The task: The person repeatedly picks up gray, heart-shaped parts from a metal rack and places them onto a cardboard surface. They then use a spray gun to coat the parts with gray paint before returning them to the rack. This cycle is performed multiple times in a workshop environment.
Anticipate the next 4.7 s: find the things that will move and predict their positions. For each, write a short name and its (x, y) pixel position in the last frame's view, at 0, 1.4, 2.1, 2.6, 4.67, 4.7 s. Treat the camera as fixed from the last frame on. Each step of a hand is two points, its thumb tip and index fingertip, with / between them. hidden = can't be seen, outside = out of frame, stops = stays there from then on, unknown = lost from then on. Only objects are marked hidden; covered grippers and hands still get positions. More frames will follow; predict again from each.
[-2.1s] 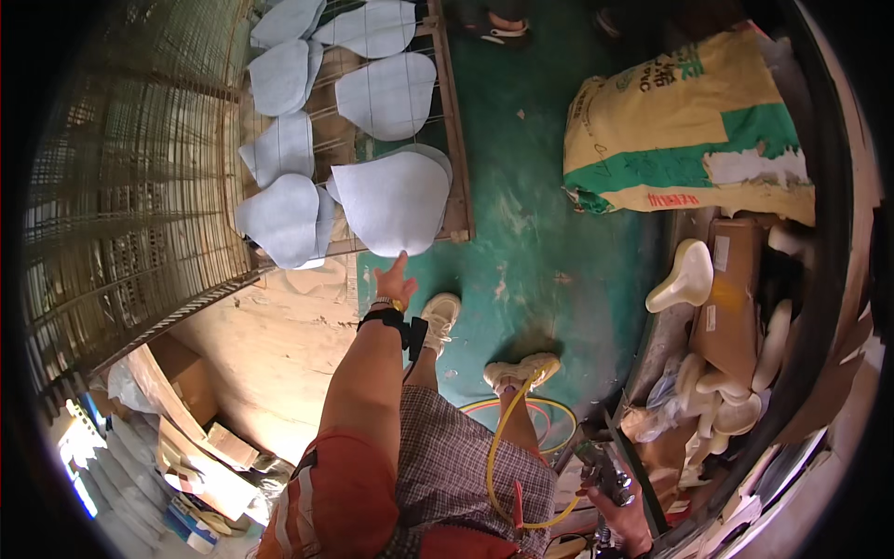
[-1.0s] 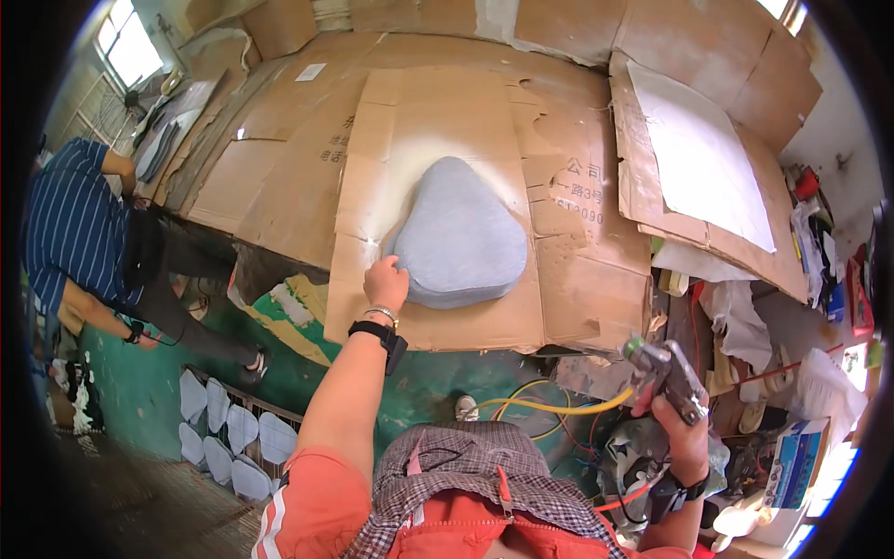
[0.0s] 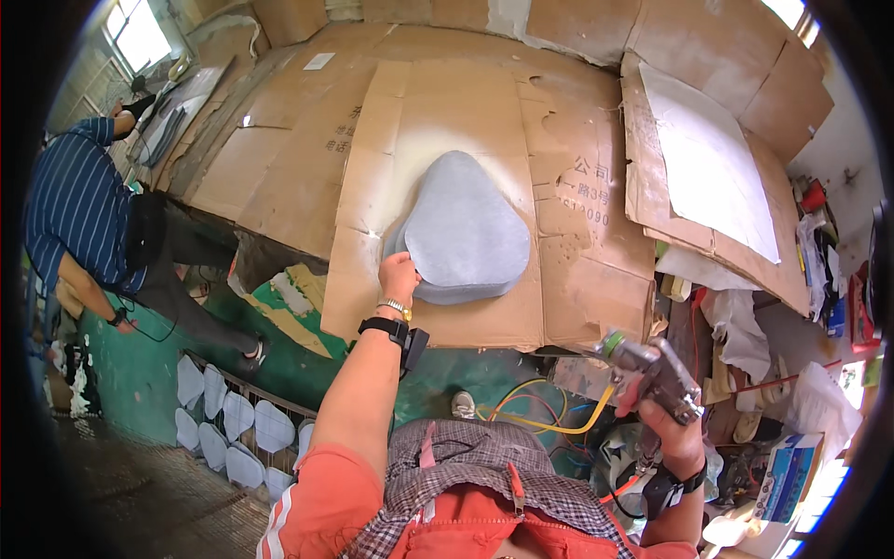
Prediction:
metal spray gun with yellow hose: (659, 375) (683, 380) (681, 402) (699, 414) (677, 440) (685, 431)
gray heart-shaped piece: (465, 221) (464, 221) (466, 213) (241, 249) (224, 308) (225, 310)
left hand: (410, 262)/(415, 255) (413, 261)/(409, 253) (423, 229)/(421, 213) (210, 268)/(201, 241) (171, 329)/(166, 312) (172, 329)/(167, 313)
right hand: (642, 410)/(644, 355) (663, 411)/(670, 366) (665, 432)/(671, 378) (680, 444)/(695, 381) (666, 465)/(679, 405) (668, 465)/(682, 406)

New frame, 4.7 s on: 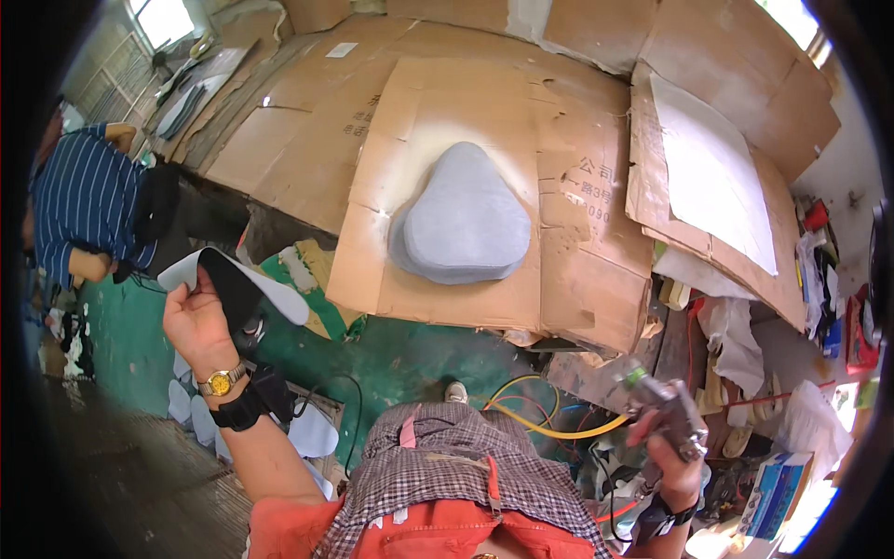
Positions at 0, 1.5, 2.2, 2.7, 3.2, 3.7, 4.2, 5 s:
metal spray gun with yellow hose: (670, 411) (318, 408) (315, 414) (321, 418) (332, 415) (327, 414) (604, 371) (652, 339)
gray heart-shaped piece: (232, 277) (183, 469) (222, 466) (230, 443) stops
gray heart-shaped piece: hidden (282, 497) (282, 497) (303, 494) (294, 489) stops
left hand: (180, 285)/(176, 269) (263, 471)/(259, 471) (301, 465)/(299, 466) (338, 499)/(346, 500) (325, 493)/(330, 501) (330, 474)/(330, 476) (317, 392)/(309, 384) (348, 302)/(347, 293)
right hand: (654, 443)/(668, 387) (321, 423)/(324, 411) (315, 424)/(319, 411) (322, 431)/(329, 419) (335, 428)/(334, 415) (329, 432)/(326, 412) (577, 397)/(591, 346) (625, 367)/(637, 322)

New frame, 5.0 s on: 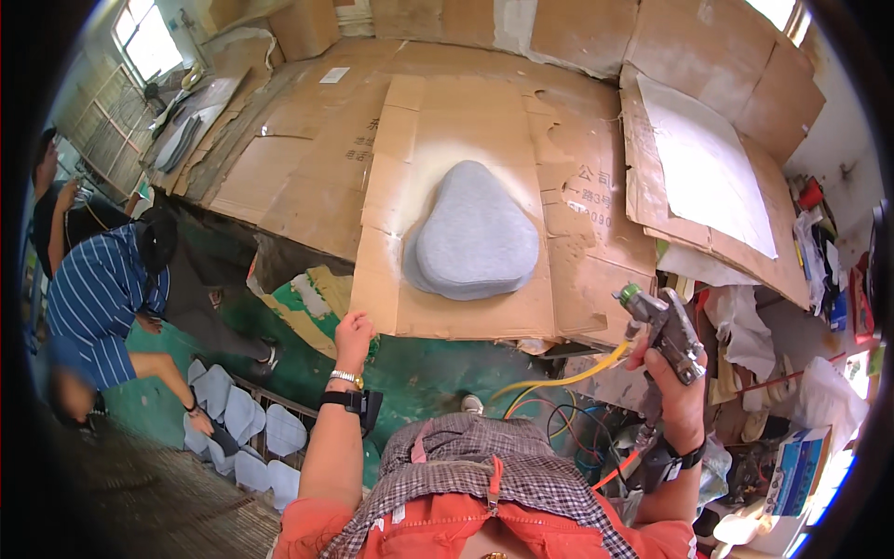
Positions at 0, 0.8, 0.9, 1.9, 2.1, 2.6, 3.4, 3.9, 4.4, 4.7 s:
metal spray gun with yellow hose: (668, 331) (664, 368) (671, 366) (684, 384) (680, 384) (677, 372) (690, 400) (698, 399) (684, 408) (673, 410)
gray heart-shaped piece: (476, 225) (481, 223) (480, 222) (435, 177) (346, 203) (268, 296) (293, 312) (292, 302) (280, 312) (266, 350)
left hand: (369, 322)/(367, 314) (427, 261)/(422, 253) (426, 260)/(422, 253) (399, 180)/(400, 159) (293, 192)/(292, 167) (222, 294)/(215, 271) (245, 311)/(235, 284) (244, 307)/(234, 282) (230, 326)/(218, 303) (223, 372)/(211, 351)
right hand: (645, 359)/(652, 317) (653, 395)/(660, 341) (656, 394)/(662, 341) (671, 409)/(674, 360) (668, 415)/(672, 360) (658, 403)/(662, 353) (675, 426)/(683, 366) (678, 429)/(689, 378) (675, 434)/(687, 377) (664, 435)/(670, 381)

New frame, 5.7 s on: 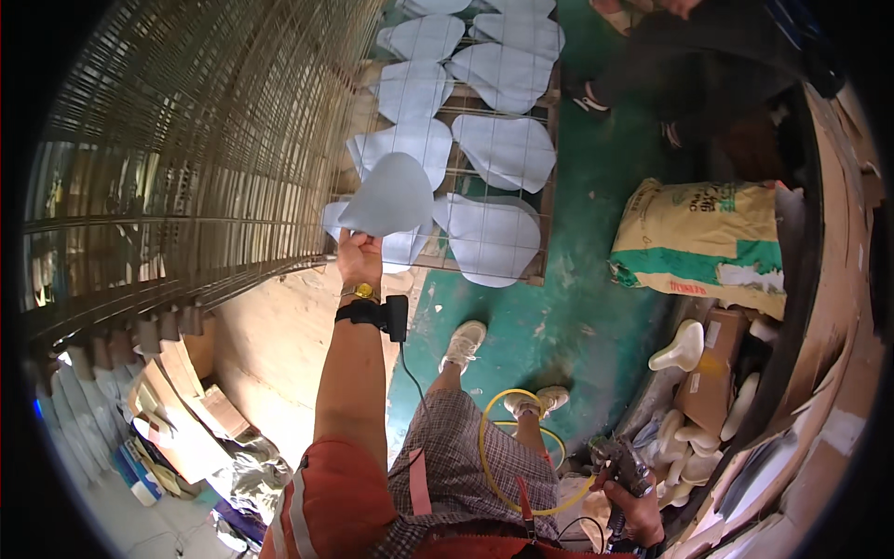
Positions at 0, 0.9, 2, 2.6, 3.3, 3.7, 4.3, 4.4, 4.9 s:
metal spray gun with yellow hose: (620, 465) outside (666, 514) (614, 469) (677, 534) outside hidden hidden hidden
gray heart-shaped piece: (390, 197) (383, 230) stops
gray heart-shaped piece: hidden (763, 472) (685, 411) (517, 205) (485, 240) stops
left hand: (365, 232)/(357, 212) (765, 462)/(769, 459) (676, 471)/(700, 412) (504, 232)/(493, 202) (449, 272)/(450, 270) (665, 278)/(654, 283) (744, 361)/(739, 351) (743, 361)/(738, 351) (756, 373)/(753, 364)
right hand: (604, 487)/(612, 458) outside (652, 529)/(663, 509) (599, 486)/(609, 465) (663, 553)/(680, 527) outside unknown

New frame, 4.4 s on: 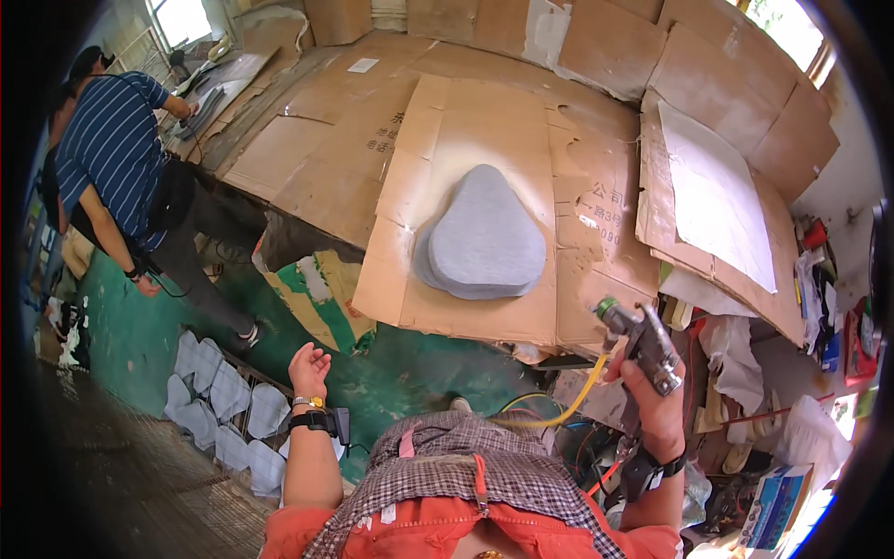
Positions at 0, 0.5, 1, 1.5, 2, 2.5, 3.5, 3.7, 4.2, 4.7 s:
metal spray gun with yellow hose: (644, 344) (637, 388) (665, 366) (653, 385) (673, 386) (675, 395) (689, 386) (665, 410) (679, 369) (680, 374)
gray heart-shaped piece: (486, 228) (486, 228) (486, 228) (491, 231) (491, 231) (492, 229) (344, 150) (294, 244) (291, 279) (312, 292)
left hand: (308, 346)/(311, 342) (315, 332)/(317, 329) (359, 307)/(360, 301) (423, 265)/(423, 256) (432, 262)/(429, 254) (440, 255)/(434, 247) (277, 186)/(270, 158) (243, 260)/(236, 235) (249, 288)/(238, 261) (261, 287)/(251, 260)
right hand: (624, 371)/(632, 328) (621, 408)/(626, 362) (642, 383)/(650, 347) (640, 403)/(644, 356) (651, 407)/(660, 364) (654, 423)/(665, 376) (670, 410)/(683, 361) (650, 437)/(655, 383) (658, 393)/(666, 360) (658, 404)/(668, 358)

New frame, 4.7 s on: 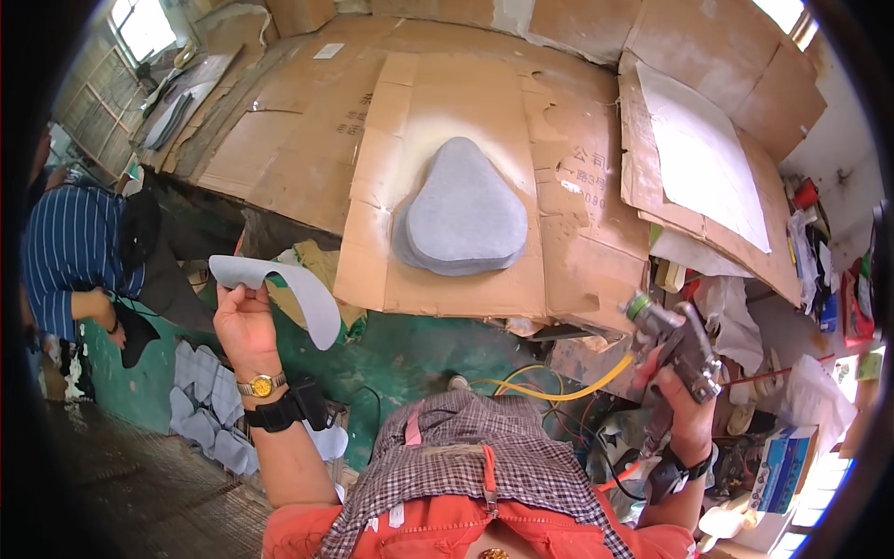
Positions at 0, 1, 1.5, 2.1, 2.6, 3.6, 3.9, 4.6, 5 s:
metal spray gun with yellow hose: (680, 345) (674, 367) (642, 332) (340, 404) (321, 416) (557, 374) (571, 367) (470, 360) (424, 386)
gray heart-shaped piece: (284, 286) (291, 280) (246, 324) (242, 449) (241, 476) (260, 472) stops
gray heart-shaped piece: (465, 203) (465, 203) (465, 203) (465, 203) (465, 203) (464, 204) (469, 203) (265, 398) (276, 438)
left hand: (238, 287)/(226, 260) (246, 285)/(234, 256) (228, 357)/(211, 338) (266, 461)/(258, 459) (260, 489)/(257, 490) (415, 242)/(411, 233) (418, 221)/(418, 220) (263, 423)/(254, 410) (272, 435)/(271, 439)
right hand: (658, 379)/(666, 328) (651, 406)/(658, 354) (633, 362)/(638, 318) (345, 421)/(344, 409) (323, 428)/(327, 419) (544, 397)/(550, 366) (559, 386)/(562, 359) (473, 376)/(467, 362) (431, 403)/(423, 390)

